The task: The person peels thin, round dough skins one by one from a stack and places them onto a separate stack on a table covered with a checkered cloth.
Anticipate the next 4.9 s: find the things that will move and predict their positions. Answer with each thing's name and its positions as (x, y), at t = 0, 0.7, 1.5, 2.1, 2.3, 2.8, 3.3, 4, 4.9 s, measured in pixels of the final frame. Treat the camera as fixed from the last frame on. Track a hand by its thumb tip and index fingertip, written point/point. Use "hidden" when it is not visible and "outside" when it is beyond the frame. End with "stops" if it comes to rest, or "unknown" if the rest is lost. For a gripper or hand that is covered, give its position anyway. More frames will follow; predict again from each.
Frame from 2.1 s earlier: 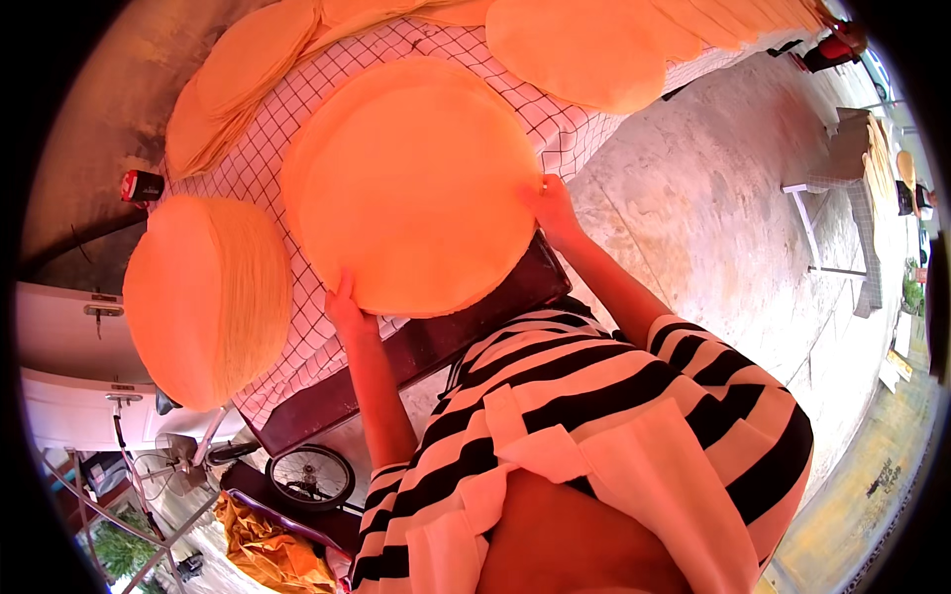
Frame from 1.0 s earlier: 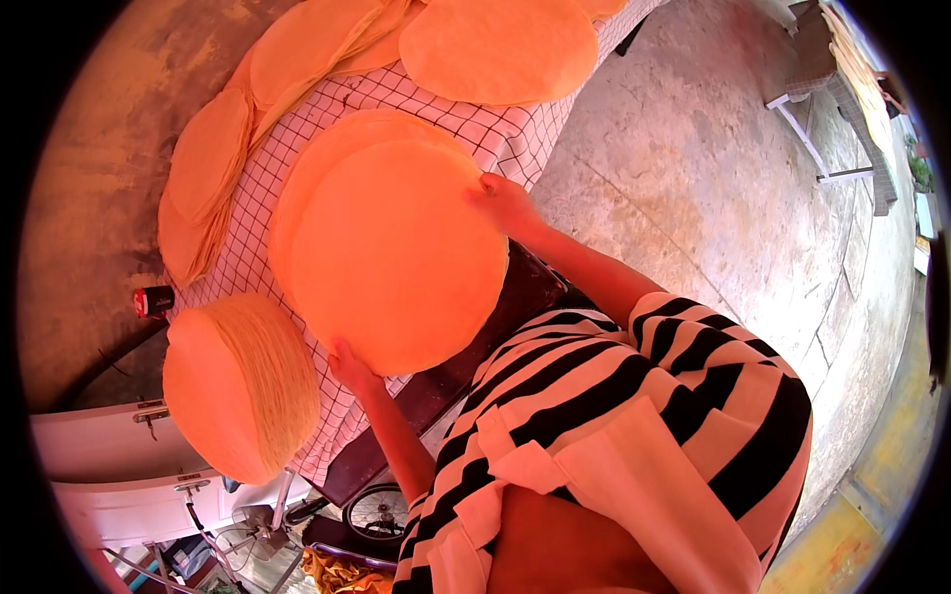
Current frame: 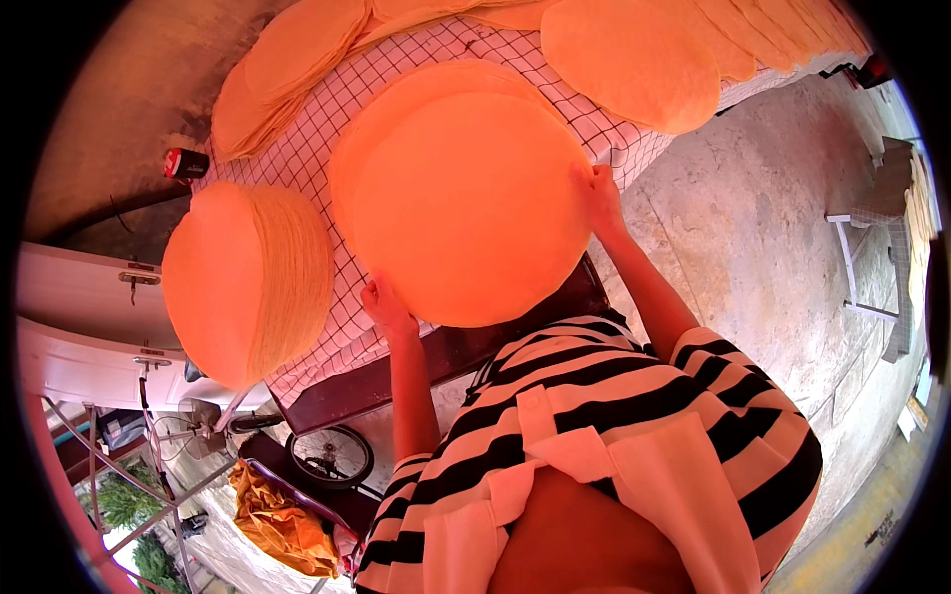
bunch of thin round dough skins: (471, 209) (437, 235) (155, 335) (193, 324) (190, 327) (182, 348) (164, 383) (234, 326) (234, 326)
left hand: (372, 271)/(378, 275) (389, 274)/(393, 288) (126, 380)/(126, 364) (228, 373)/(232, 377) (226, 375)/(232, 375) (272, 335)/(243, 332) (272, 332)/(246, 331) (520, 266)/(504, 237) (470, 218)/(460, 219)
right hand: (573, 167)/(588, 173) (571, 197)/(581, 202) (130, 133)/(145, 135) (233, 188)/(247, 180) (229, 189)/(245, 180) (237, 217)/(237, 187) (364, 183)/(374, 180) (554, 211)/(557, 212) (530, 212)/(530, 215)

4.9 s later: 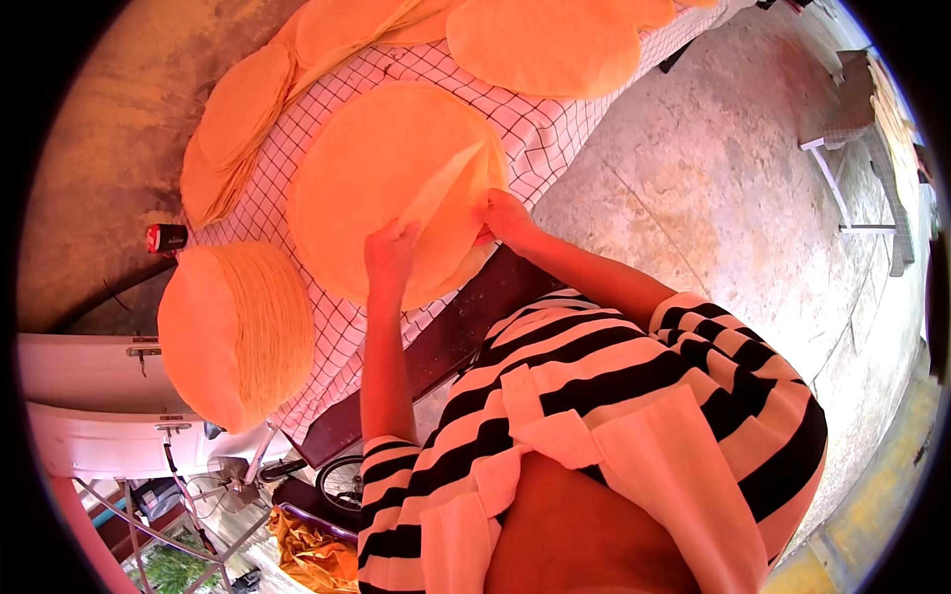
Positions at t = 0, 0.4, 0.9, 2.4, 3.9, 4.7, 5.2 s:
bunch of thin round dough skins: (398, 190) (278, 134) (262, 146) (384, 190) (382, 193) (384, 191) (270, 156)
left hand: (417, 230)/(409, 232) (193, 144)/(186, 147) (177, 141)/(178, 147) (426, 273)/(411, 243) (432, 245)/(434, 241) (458, 227)/(443, 216) (218, 168)/(210, 169)
right hand: (474, 210)/(476, 213) (472, 209)/(470, 212) (461, 202)/(461, 207) (454, 196)/(449, 196) (473, 201)/(481, 207) (454, 193)/(460, 204) (488, 163)/(484, 169)

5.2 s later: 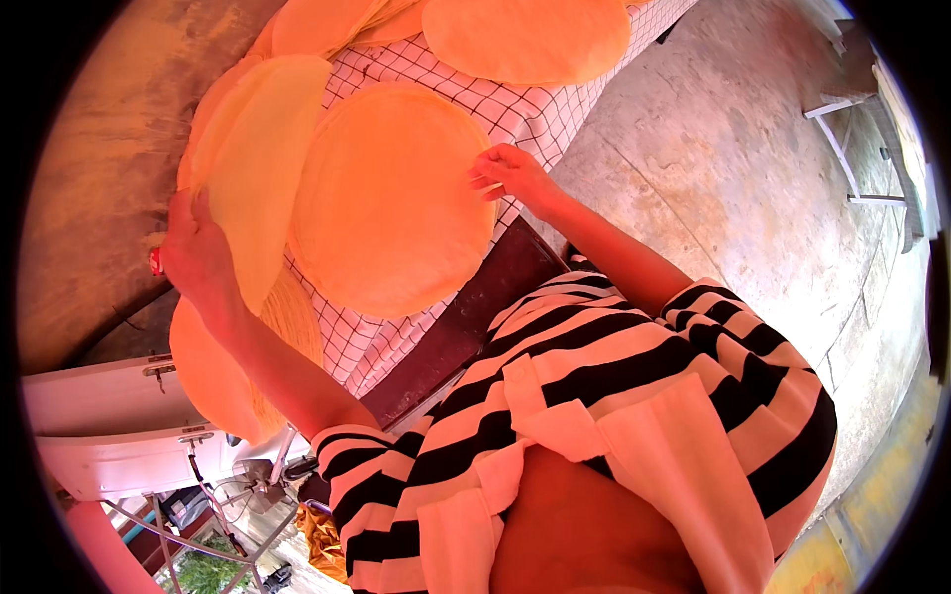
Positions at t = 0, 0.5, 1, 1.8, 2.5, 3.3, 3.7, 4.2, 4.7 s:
bunch of thin round dough skins: (260, 171) (392, 193) (392, 195) (389, 191) (222, 121) (388, 188) (385, 178) (278, 133) (384, 189)
left hand: (206, 199)/(200, 199) (440, 252)/(444, 238) (455, 257)/(451, 241) (458, 249)/(446, 232) (180, 194)/(175, 177) (467, 243)/(450, 228) (367, 211)/(360, 203) (318, 206)/(321, 188) (453, 232)/(452, 217)
right hand: (480, 160)/(478, 165) (493, 205)/(504, 202) (482, 215)/(483, 218) (478, 227)/(476, 227) (481, 229)/(478, 226) (466, 221)/(475, 205) (468, 207)/(463, 196) (496, 190)/(504, 184) (473, 189)/(476, 197)

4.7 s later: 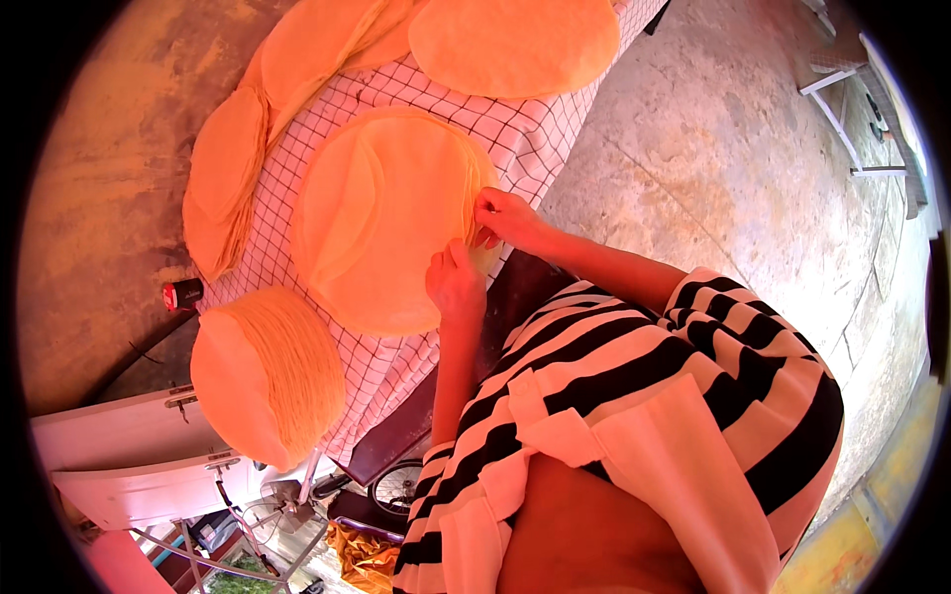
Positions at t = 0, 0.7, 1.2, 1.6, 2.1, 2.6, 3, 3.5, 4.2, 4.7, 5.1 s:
bunch of thin round dough skins: (386, 220) (272, 210) (380, 219) (381, 222) (383, 220) (197, 191) (388, 214) (387, 216) (182, 195) (379, 216) (380, 214)
left hand: (460, 256)/(457, 241) (203, 238)/(194, 229) (431, 260)/(428, 256) (446, 268)/(447, 256) (463, 260)/(443, 251) (222, 263)/(211, 245) (464, 253)/(461, 244) (488, 247)/(474, 240) (185, 258)/(168, 246) (446, 237)/(441, 232) (473, 235)/(447, 233)
right hand: (475, 211)/(479, 218) (467, 214)/(466, 218) (486, 214)/(495, 209) (477, 219)/(487, 217) (463, 211)/(460, 224) (491, 197)/(503, 188) (497, 194)/(514, 188) (481, 200)/(488, 203) (496, 192)/(504, 187) (474, 203)/(484, 205) (466, 201)/(465, 205)

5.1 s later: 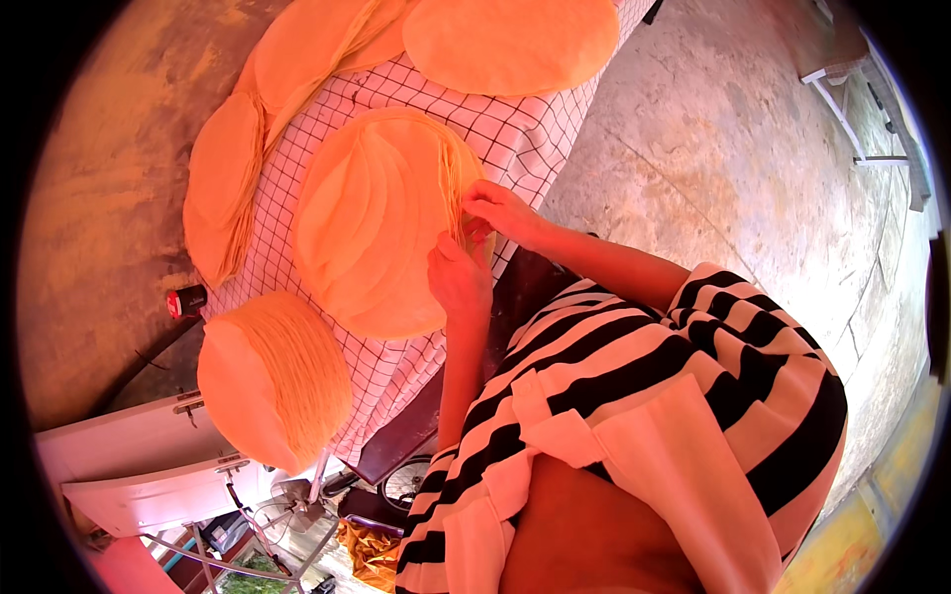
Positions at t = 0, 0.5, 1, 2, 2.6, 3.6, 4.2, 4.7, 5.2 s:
bunch of thin round dough skins: (380, 218) (235, 229) (371, 221) (249, 232) (379, 210) (379, 214) (376, 214) stops
left hand: (474, 237)/(448, 236) (170, 261)/(150, 248) (435, 253)/(431, 239) (170, 254)/(166, 252) (438, 254)/(434, 235) (445, 249)/(430, 244) (423, 242)/(421, 251) (420, 244)/(419, 250) (411, 246)/(408, 249)
right hand: (466, 203)/(466, 207) (465, 206)/(463, 202) (466, 218)/(473, 222) (449, 233)/(445, 229) (485, 194)/(496, 185) (463, 194)/(466, 197) (445, 209)/(456, 206) (454, 216)/(460, 212) (457, 219)/(459, 215)

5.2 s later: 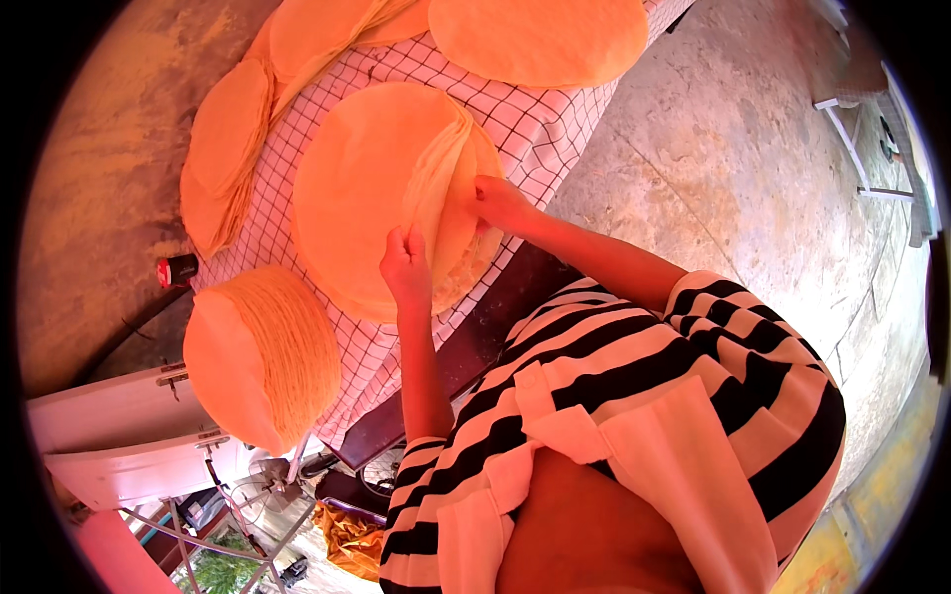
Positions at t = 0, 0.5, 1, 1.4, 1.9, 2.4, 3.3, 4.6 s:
bunch of thin round dough skins: (377, 190) (372, 181) (275, 143) (367, 204) (377, 203) (270, 161) (433, 239) (415, 258)
left hand: (416, 230)/(413, 233) (357, 220)/(344, 208) (255, 230)/(253, 202) (424, 245)/(419, 237) (453, 251)/(436, 236) (233, 215)/(218, 206) (440, 343)/(409, 341) (364, 337)/(377, 334)
right hand: (466, 207)/(468, 203) (459, 199)/(460, 192) (458, 213)/(466, 202) (456, 225)/(465, 220) (454, 221)/(454, 219) (473, 196)/(467, 197) (521, 204)/(525, 202) (476, 191)/(482, 156)

